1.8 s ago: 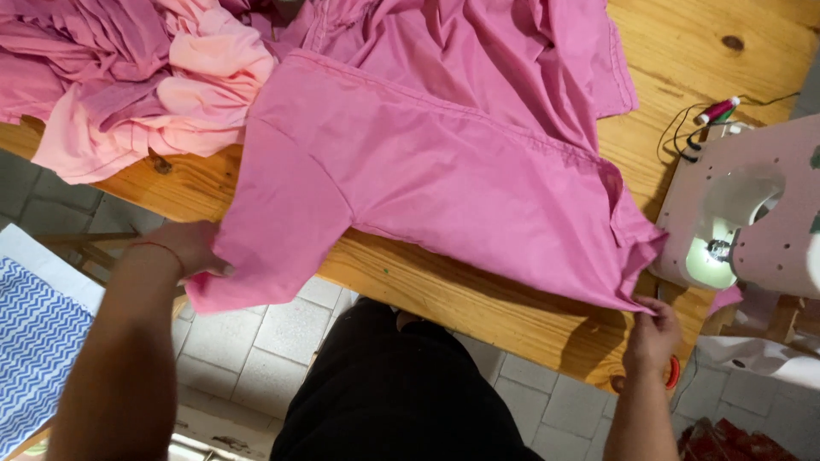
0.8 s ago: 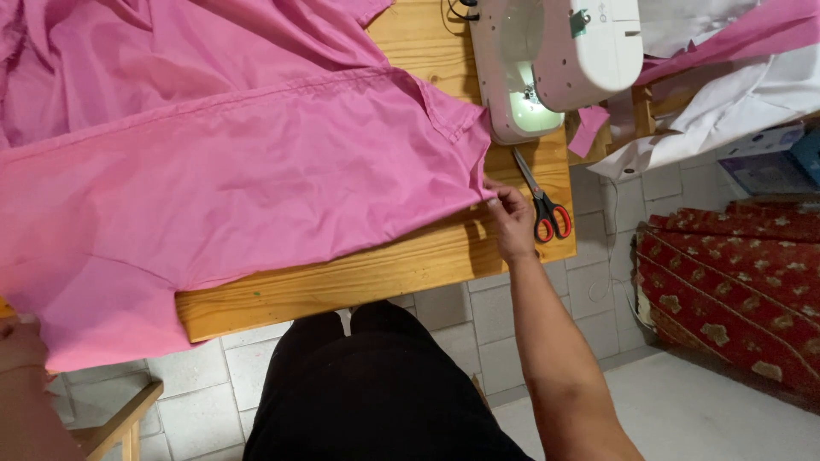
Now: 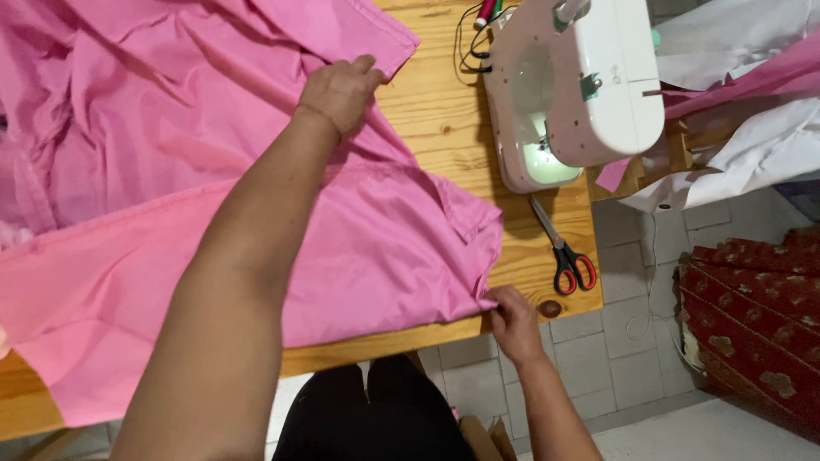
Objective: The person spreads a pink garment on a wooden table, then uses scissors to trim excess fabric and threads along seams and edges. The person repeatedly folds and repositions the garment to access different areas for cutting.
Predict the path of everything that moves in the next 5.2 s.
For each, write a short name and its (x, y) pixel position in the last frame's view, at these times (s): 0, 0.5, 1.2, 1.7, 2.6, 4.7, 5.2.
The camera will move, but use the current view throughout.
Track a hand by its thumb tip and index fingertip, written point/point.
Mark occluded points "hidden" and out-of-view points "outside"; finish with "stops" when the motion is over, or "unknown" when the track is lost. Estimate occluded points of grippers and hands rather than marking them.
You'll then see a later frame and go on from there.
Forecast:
pink satin garment: (218, 179) (242, 157) (282, 162) (286, 162) (295, 171) hidden hidden
left hand: (361, 91)/(380, 79) (410, 24)/(387, 24) (433, 203)/(431, 193) (405, 130)/(402, 132) (312, 252)/(279, 208) (38, 200)/(4, 127) outside
right hand: (499, 313)/(482, 299) (489, 314)/(485, 311) (490, 302)/(487, 301) (483, 286)/(490, 279) (520, 286)/(518, 277) unknown

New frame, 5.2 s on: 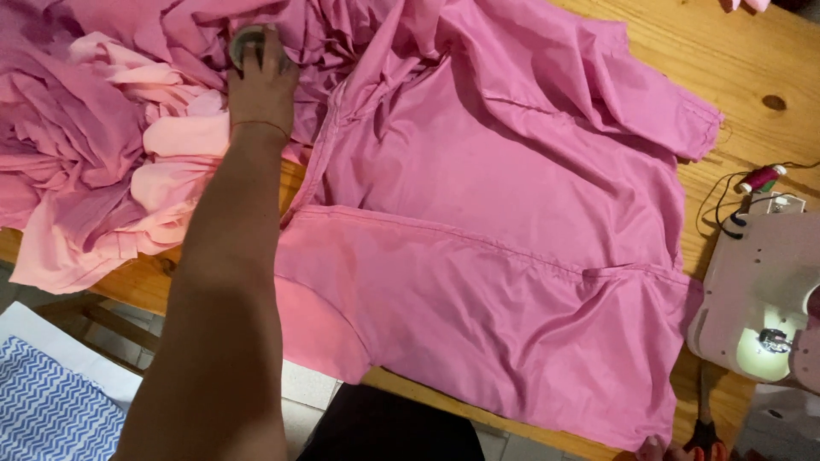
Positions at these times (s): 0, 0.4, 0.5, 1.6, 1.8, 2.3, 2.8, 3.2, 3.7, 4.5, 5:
pink satin garment: hidden hidden (499, 233) (520, 231) (521, 238) (516, 231) (498, 230) (496, 233) (457, 246) (504, 237) (565, 227)
dark thread cone: (254, 49) (231, 49) (231, 49) hidden hidden hidden hidden hidden hidden hidden hidden
light peach-pink cloth: (167, 166) (170, 162) (183, 158) (190, 149) (190, 149) (190, 149) (190, 149) (190, 149) (190, 149) hidden hidden
crumpled mauve-pink fabric: (64, 134) (64, 134) (69, 128) (43, 199) (43, 199) (43, 199) (43, 199) (43, 199) hidden hidden hidden
left hand: (280, 83)/(291, 68) (293, 121)/(289, 96) (317, 158)/(297, 155) (344, 296)/(354, 269) (314, 279)/(314, 264) (337, 277)/(342, 272) (240, 234)/(235, 237) (257, 282)/(254, 304) (218, 292)/(203, 311) (627, 288)/(632, 281) (650, 283)/(677, 275)

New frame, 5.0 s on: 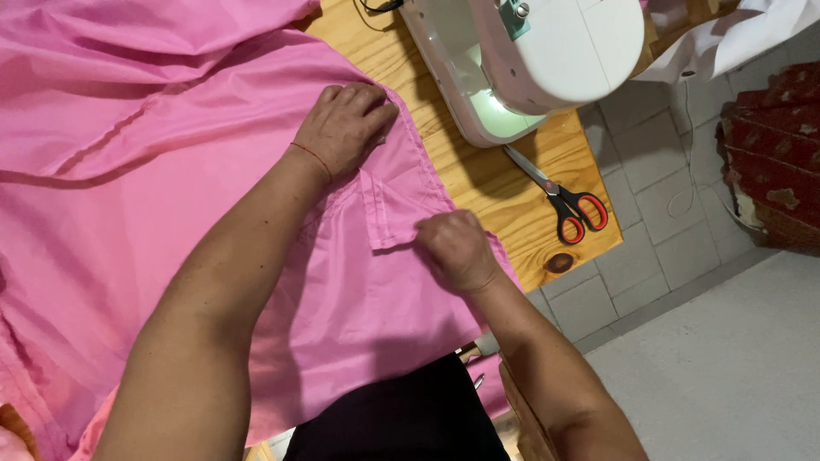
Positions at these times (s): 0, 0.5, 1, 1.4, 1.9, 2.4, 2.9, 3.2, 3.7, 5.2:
pink satin garment: (192, 218) (227, 208) (234, 229) (240, 236) (246, 241) (249, 246) (247, 246) (246, 247) (248, 249) (244, 243)
red and black scissors: (561, 196) (561, 196) (568, 198) (568, 200) (517, 249) (481, 254) (477, 244) (486, 246) (473, 245) (469, 229)
left hand: (385, 141)/(393, 113) (409, 180)/(396, 174) (417, 184)/(410, 181) (431, 193)/(426, 189) (437, 196)/(434, 181) (432, 191)/(430, 189) (431, 190)/(430, 189) (429, 192)/(427, 191) (425, 186)/(424, 188) (419, 173)/(413, 174)
right hand: (414, 241)/(418, 241) (438, 275)/(439, 287) (577, 232)/(592, 206) (576, 239)/(593, 220) (524, 295)/(513, 279) (506, 277)/(492, 289) (495, 265)/(488, 277) (505, 269)/(495, 281) (490, 267)/(482, 280) (487, 247)/(480, 261)

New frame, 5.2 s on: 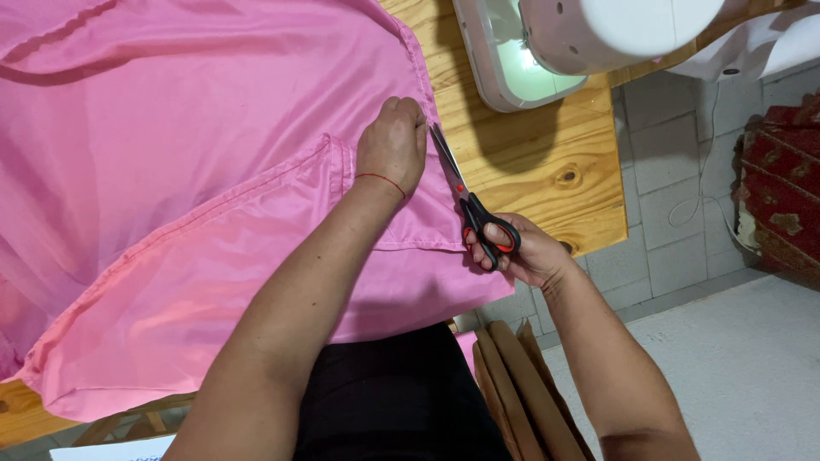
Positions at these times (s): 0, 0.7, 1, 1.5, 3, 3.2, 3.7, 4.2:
red and black scissors: (468, 202) (458, 189) (460, 190) (469, 209) (523, 203) (553, 208) (528, 240) (507, 229)
left hand: (423, 132)/(417, 131) (419, 130)/(415, 130) (415, 129)/(412, 126) (424, 141)/(419, 145) (383, 124)/(402, 91) (432, 193)/(431, 197) (430, 168)/(423, 161) (425, 179)/(428, 171)
right hand: (484, 225)/(474, 238) (474, 216)/(466, 229) (476, 219)/(470, 228) (489, 234)/(479, 246) (513, 242)/(516, 234) (557, 243)/(572, 230) (534, 272)/(550, 252) (518, 261)/(536, 245)

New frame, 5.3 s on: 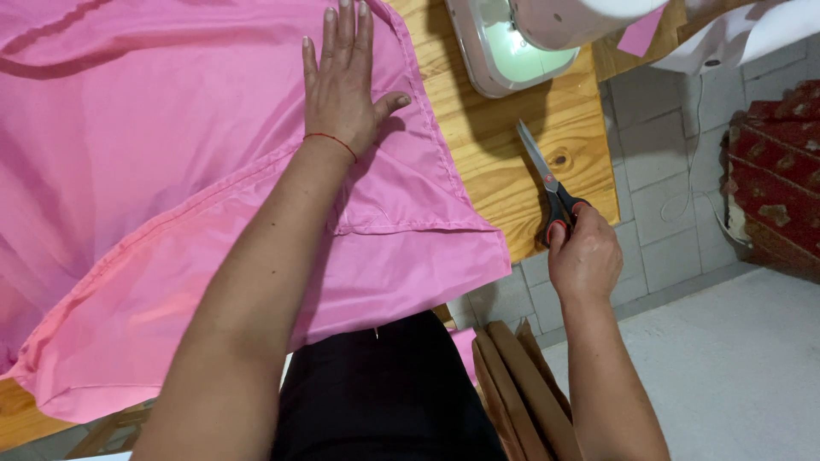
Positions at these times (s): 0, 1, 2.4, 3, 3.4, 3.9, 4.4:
pink satin garment: (211, 166) (186, 196) (214, 190) (206, 194) stops
red and black scissors: (555, 192) (538, 182) (541, 162) (547, 176) stops
left hand: (411, 95)/(363, 6) (177, 306)/(112, 291) (412, 178)/(408, 179) (436, 296)/(437, 293) (403, 236)/(376, 170) (403, 237)/(375, 169) (440, 240)/(422, 169)
right hand: (559, 227)/(578, 211) (409, 283)/(406, 276) (524, 186)/(545, 159) (442, 197)/(442, 173) (410, 188)/(412, 184) (464, 238)/(462, 239) (463, 299)/(467, 295)

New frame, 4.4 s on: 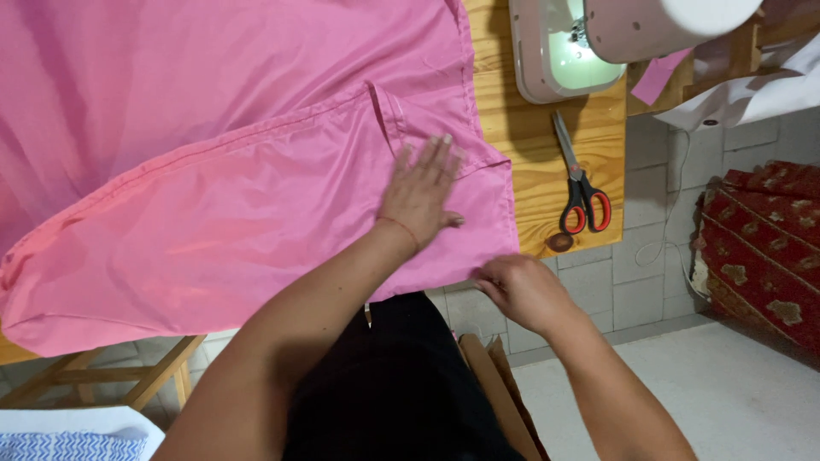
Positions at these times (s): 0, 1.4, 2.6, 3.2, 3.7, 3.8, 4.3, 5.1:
pink satin garment: (243, 134) (210, 142) (219, 112) (199, 41) (202, 32) (191, 31) (195, 37) (216, 89)
left hand: (463, 225)/(460, 154) (147, 276)/(71, 246) (129, 229)/(83, 198) outside outside outside outside (24, 121)/(19, 138)
right hand: (477, 284)/(480, 281) (387, 228)/(402, 169) (394, 148)/(409, 126) outside outside outside outside (413, 22)/(413, 31)

